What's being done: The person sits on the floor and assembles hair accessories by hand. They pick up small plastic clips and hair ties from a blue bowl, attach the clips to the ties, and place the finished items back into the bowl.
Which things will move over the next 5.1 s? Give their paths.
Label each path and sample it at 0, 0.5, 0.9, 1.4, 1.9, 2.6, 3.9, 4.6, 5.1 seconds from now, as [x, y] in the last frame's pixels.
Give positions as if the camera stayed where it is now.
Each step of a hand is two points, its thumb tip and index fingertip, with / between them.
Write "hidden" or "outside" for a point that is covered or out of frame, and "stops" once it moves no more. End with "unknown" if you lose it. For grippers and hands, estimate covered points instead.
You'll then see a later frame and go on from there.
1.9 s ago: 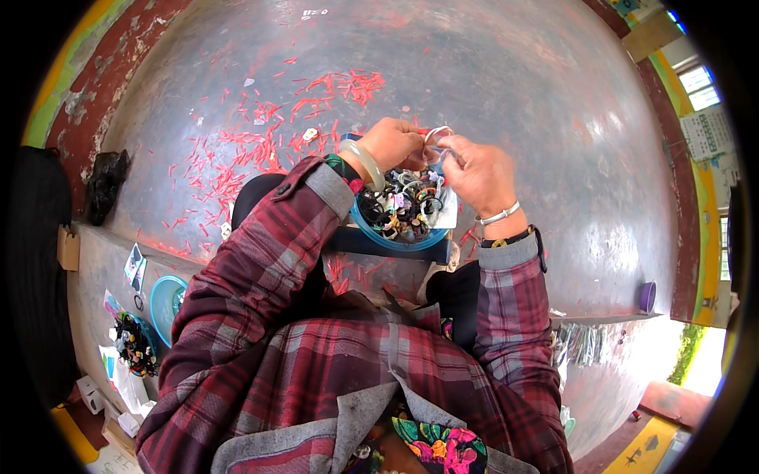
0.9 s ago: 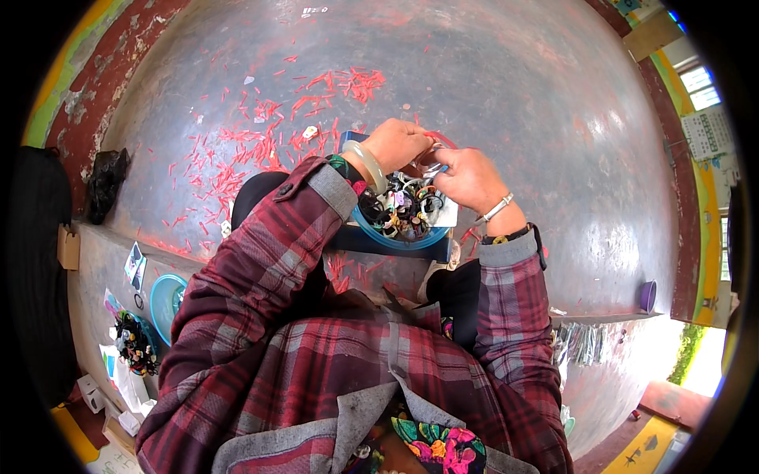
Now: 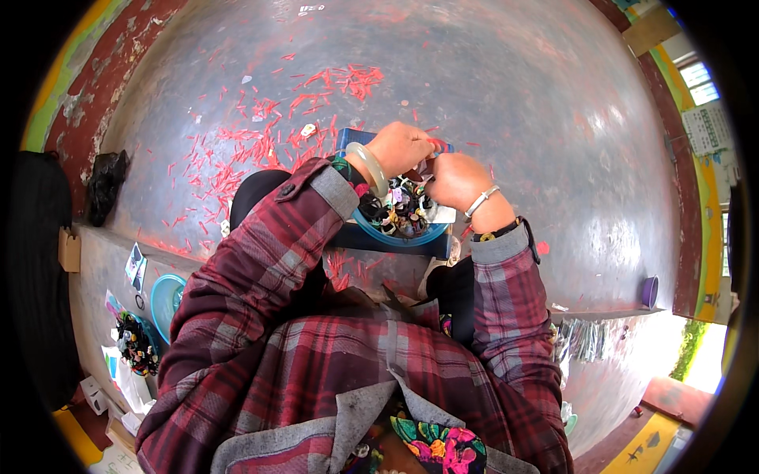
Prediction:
clear plastic ring: [425, 166] [429, 142] [431, 152] [435, 158] [436, 158] [434, 151] [449, 136] [432, 146] [431, 146]
red tape backing strip: [438, 145] [433, 117] [435, 127] [432, 135] [442, 130] [445, 121] [466, 108] [440, 116] [438, 115]
left hand: [434, 146]/[436, 155] [419, 118]/[428, 127] [427, 127]/[434, 138] [432, 146]/[431, 151] [437, 132]/[435, 143] [430, 125]/[436, 136] [435, 134]/[438, 138] [422, 117]/[432, 122] [419, 115]/[430, 118]
right hand: [433, 180]/[438, 178] [465, 153]/[458, 136] [451, 136]/[449, 138] [447, 136]/[440, 139] [456, 131]/[448, 137] [454, 134]/[448, 134] [471, 123]/[465, 122] [455, 127]/[450, 129] [459, 125]/[454, 128]

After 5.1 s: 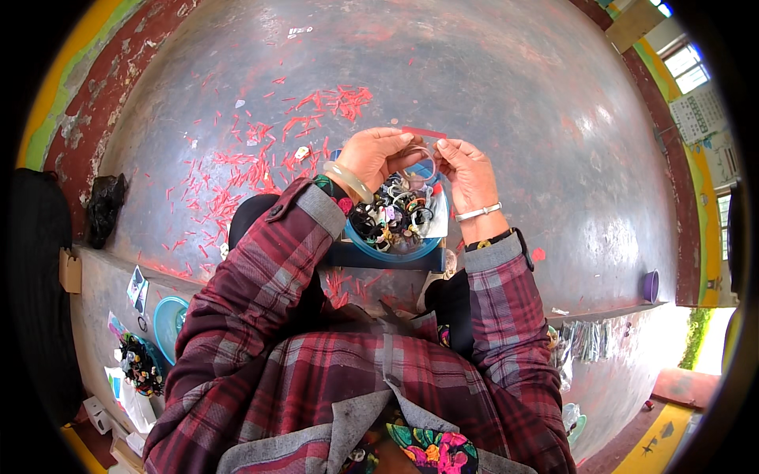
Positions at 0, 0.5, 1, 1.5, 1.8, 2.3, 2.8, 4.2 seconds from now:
red tape backing strip: [423, 133] [425, 134] hidden hidden hidden hidden hidden [422, 149]
left hand: [406, 134]/[416, 136] [407, 136]/[419, 139] [418, 154]/[427, 153] [417, 162]/[422, 157] [416, 168]/[420, 161] [414, 170]/[418, 162] [415, 169]/[419, 162] [416, 163]/[420, 157]
right hand: [444, 141]/[439, 144] [449, 141]/[444, 143] [428, 153]/[428, 146] [427, 158]/[426, 151] [427, 161]/[427, 158] stops

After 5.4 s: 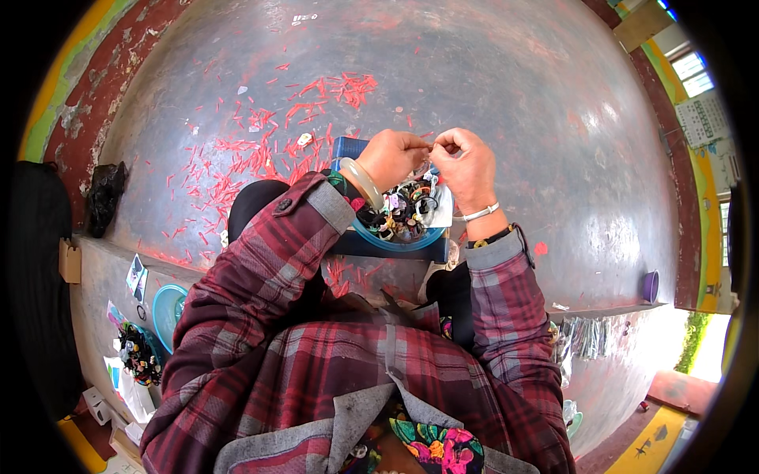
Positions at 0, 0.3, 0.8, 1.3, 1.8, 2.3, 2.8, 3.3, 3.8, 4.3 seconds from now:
clear plastic ring: [423, 164] [416, 161] [412, 150] [408, 153] [409, 155] [410, 156] [413, 158] [412, 158] [422, 151] [423, 157]
red tape backing strip: [432, 145] [444, 144] [479, 133] [482, 157] hidden hidden hidden hidden hidden hidden
left hand: [423, 151]/[426, 150] [419, 140]/[429, 143] [404, 126]/[415, 127] [402, 125]/[411, 126] [404, 126]/[413, 129] [407, 128]/[415, 130] [409, 130]/[417, 132] [409, 131]/[417, 134] [409, 122]/[419, 122] [419, 132]/[427, 132]
right hand: [438, 147]/[440, 147] [453, 137]/[452, 135] [490, 127]/[490, 126] [488, 154]/[488, 156] [494, 165]/[496, 159] [497, 141]/[494, 153] [531, 143]/[515, 148] [516, 154]/[514, 159] [449, 140]/[445, 135] [441, 142]/[440, 138]

